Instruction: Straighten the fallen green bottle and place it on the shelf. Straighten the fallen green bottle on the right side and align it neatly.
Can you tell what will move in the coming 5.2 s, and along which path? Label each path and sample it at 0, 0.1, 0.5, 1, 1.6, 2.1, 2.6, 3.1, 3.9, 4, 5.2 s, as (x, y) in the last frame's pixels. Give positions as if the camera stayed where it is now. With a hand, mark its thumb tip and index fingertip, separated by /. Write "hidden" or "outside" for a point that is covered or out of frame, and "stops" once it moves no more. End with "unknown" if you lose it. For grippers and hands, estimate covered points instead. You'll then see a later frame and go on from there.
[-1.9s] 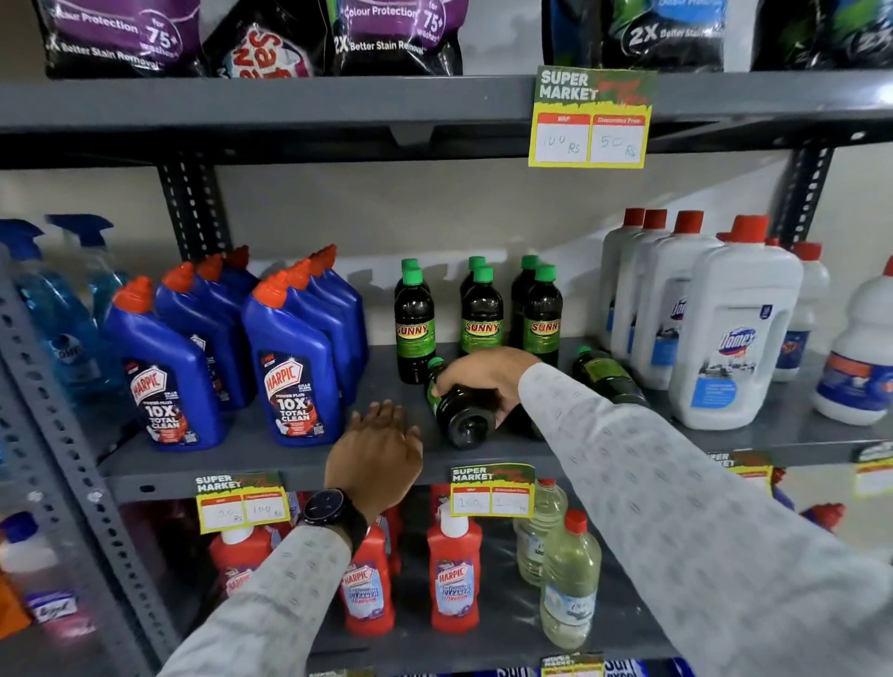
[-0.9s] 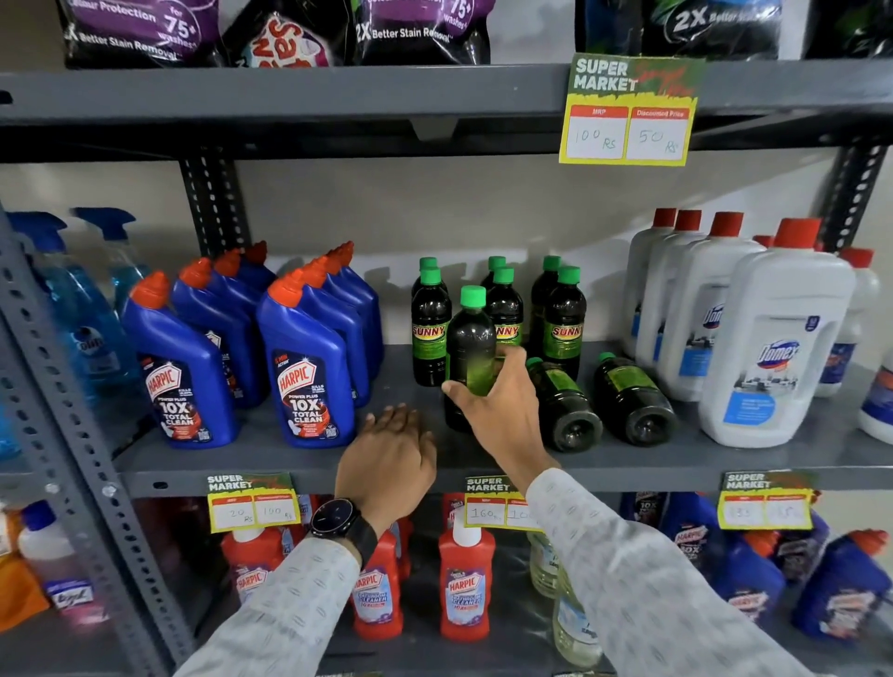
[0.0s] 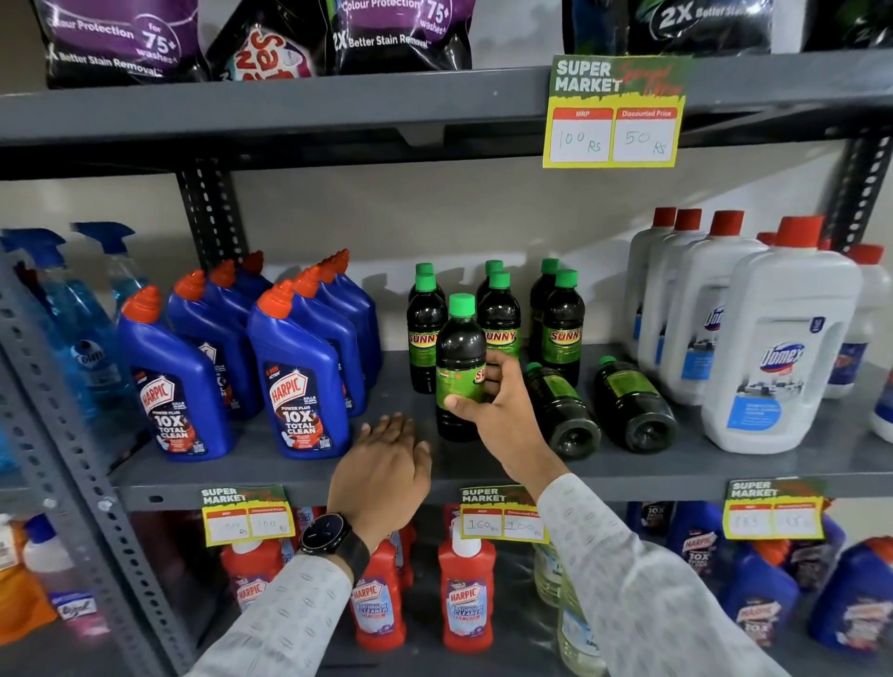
dark green Sunny bottle: (561, 412) (561, 412) (561, 412) (561, 412) (552, 416) (547, 418) (546, 347) (548, 370) (537, 371) stops
right hand: (447, 406)/(478, 359) (443, 409)/(480, 362) (444, 411)/(482, 357) (447, 411)/(478, 361) (514, 356)/(523, 312) (519, 405)/(546, 396) (527, 351)/(566, 333) (525, 388)/(565, 349) (523, 403)/(551, 356) (523, 403)/(553, 353) (543, 372)/(576, 344)

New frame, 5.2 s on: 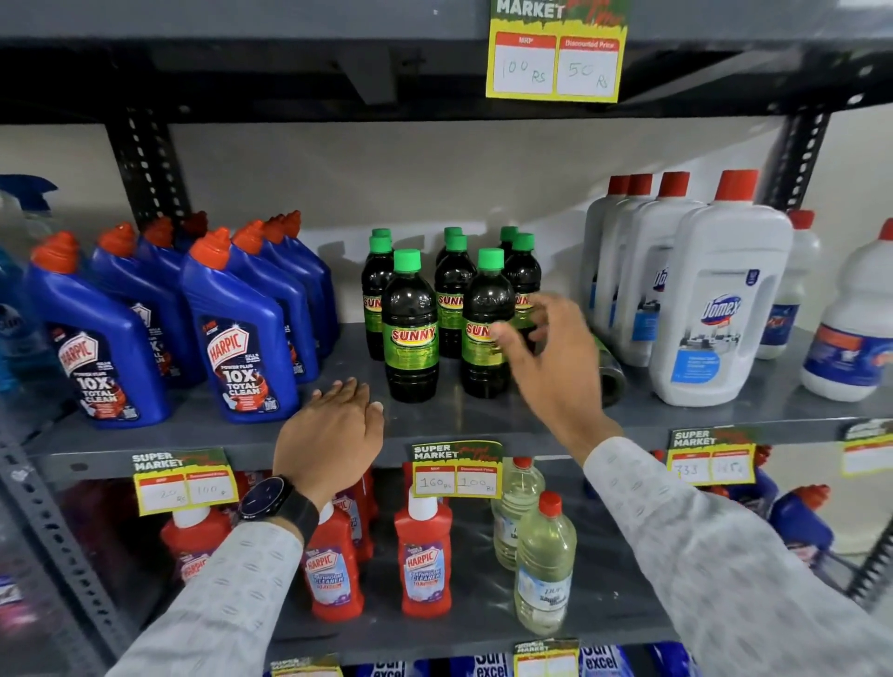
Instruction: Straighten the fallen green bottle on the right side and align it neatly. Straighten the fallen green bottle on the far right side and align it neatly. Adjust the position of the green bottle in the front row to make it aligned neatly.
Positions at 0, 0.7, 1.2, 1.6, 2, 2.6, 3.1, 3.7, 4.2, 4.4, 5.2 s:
dark green Sunny bottle: (410, 331) (410, 331) (410, 331) (410, 331) (410, 331) (410, 331) (410, 331) (410, 330) (385, 340) (374, 344) (378, 343)
dark green Sunny bottle: (487, 328) (487, 328) (487, 328) (487, 328) (487, 328) (487, 328) (487, 328) (487, 328) (461, 335) (457, 339) (463, 341)
dark green Sunny bottle: (607, 371) (583, 366) (575, 294) (563, 321) (561, 324) stops
left hand: (371, 405)/(363, 383) (372, 404)/(364, 383) (372, 404)/(363, 384) (372, 405)/(362, 384) (371, 405)/(363, 383) (371, 404)/(363, 383) (371, 403)/(363, 381) (412, 374)/(373, 325) (393, 392)/(368, 337) (381, 397)/(356, 341) (382, 405)/(357, 333)
right hand: (495, 326)/(529, 300) (550, 369)/(584, 347) (527, 326)/(586, 285) (517, 350)/(579, 302) (522, 349)/(563, 317) (530, 349)/(575, 305) (528, 348)/(581, 310) (484, 358)/(508, 320) (438, 381)/(481, 332) (434, 385)/(479, 333) (442, 394)/(483, 336)

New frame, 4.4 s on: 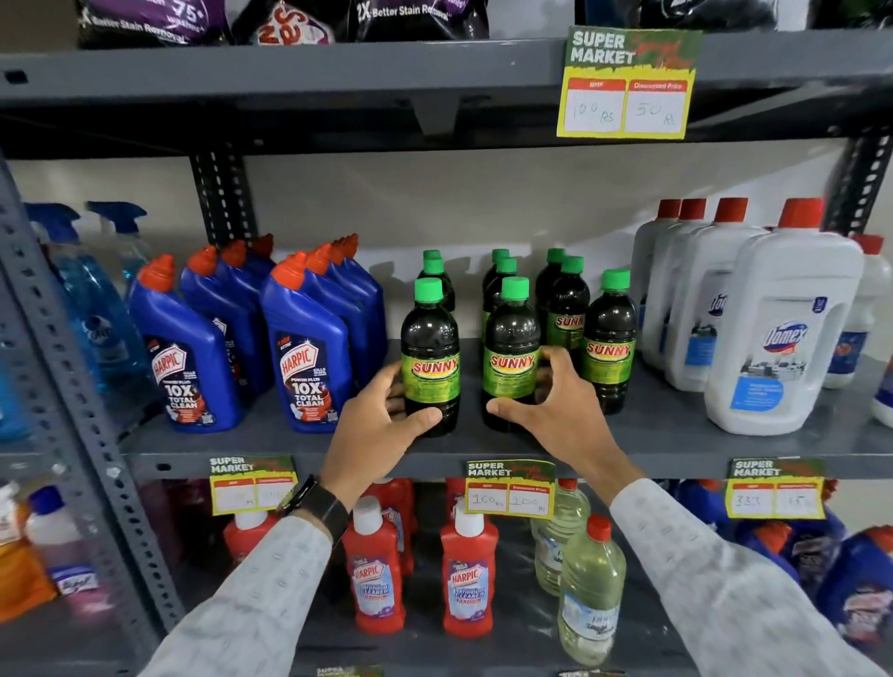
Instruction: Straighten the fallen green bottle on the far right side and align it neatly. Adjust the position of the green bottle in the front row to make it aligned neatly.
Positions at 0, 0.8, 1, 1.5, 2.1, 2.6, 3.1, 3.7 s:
dark green Sunny bottle: (511, 359) (517, 361) stops
dark green Sunny bottle: (608, 346) (608, 346) (608, 346) (608, 346) (598, 361) stops
left hand: (437, 414)/(413, 359) (438, 421)/(415, 351) (439, 421)/(411, 352) (510, 416)/(471, 364) (533, 413)/(499, 355) (539, 417)/(505, 360) (532, 423)/(498, 360) (527, 424)/(496, 358)
right hand: (488, 404)/(531, 354) (496, 412)/(535, 356) (498, 412)/(538, 356) (599, 375)/(651, 340) (576, 405)/(613, 366) (584, 410)/(615, 352) (579, 414)/(614, 360) (580, 412)/(610, 362)

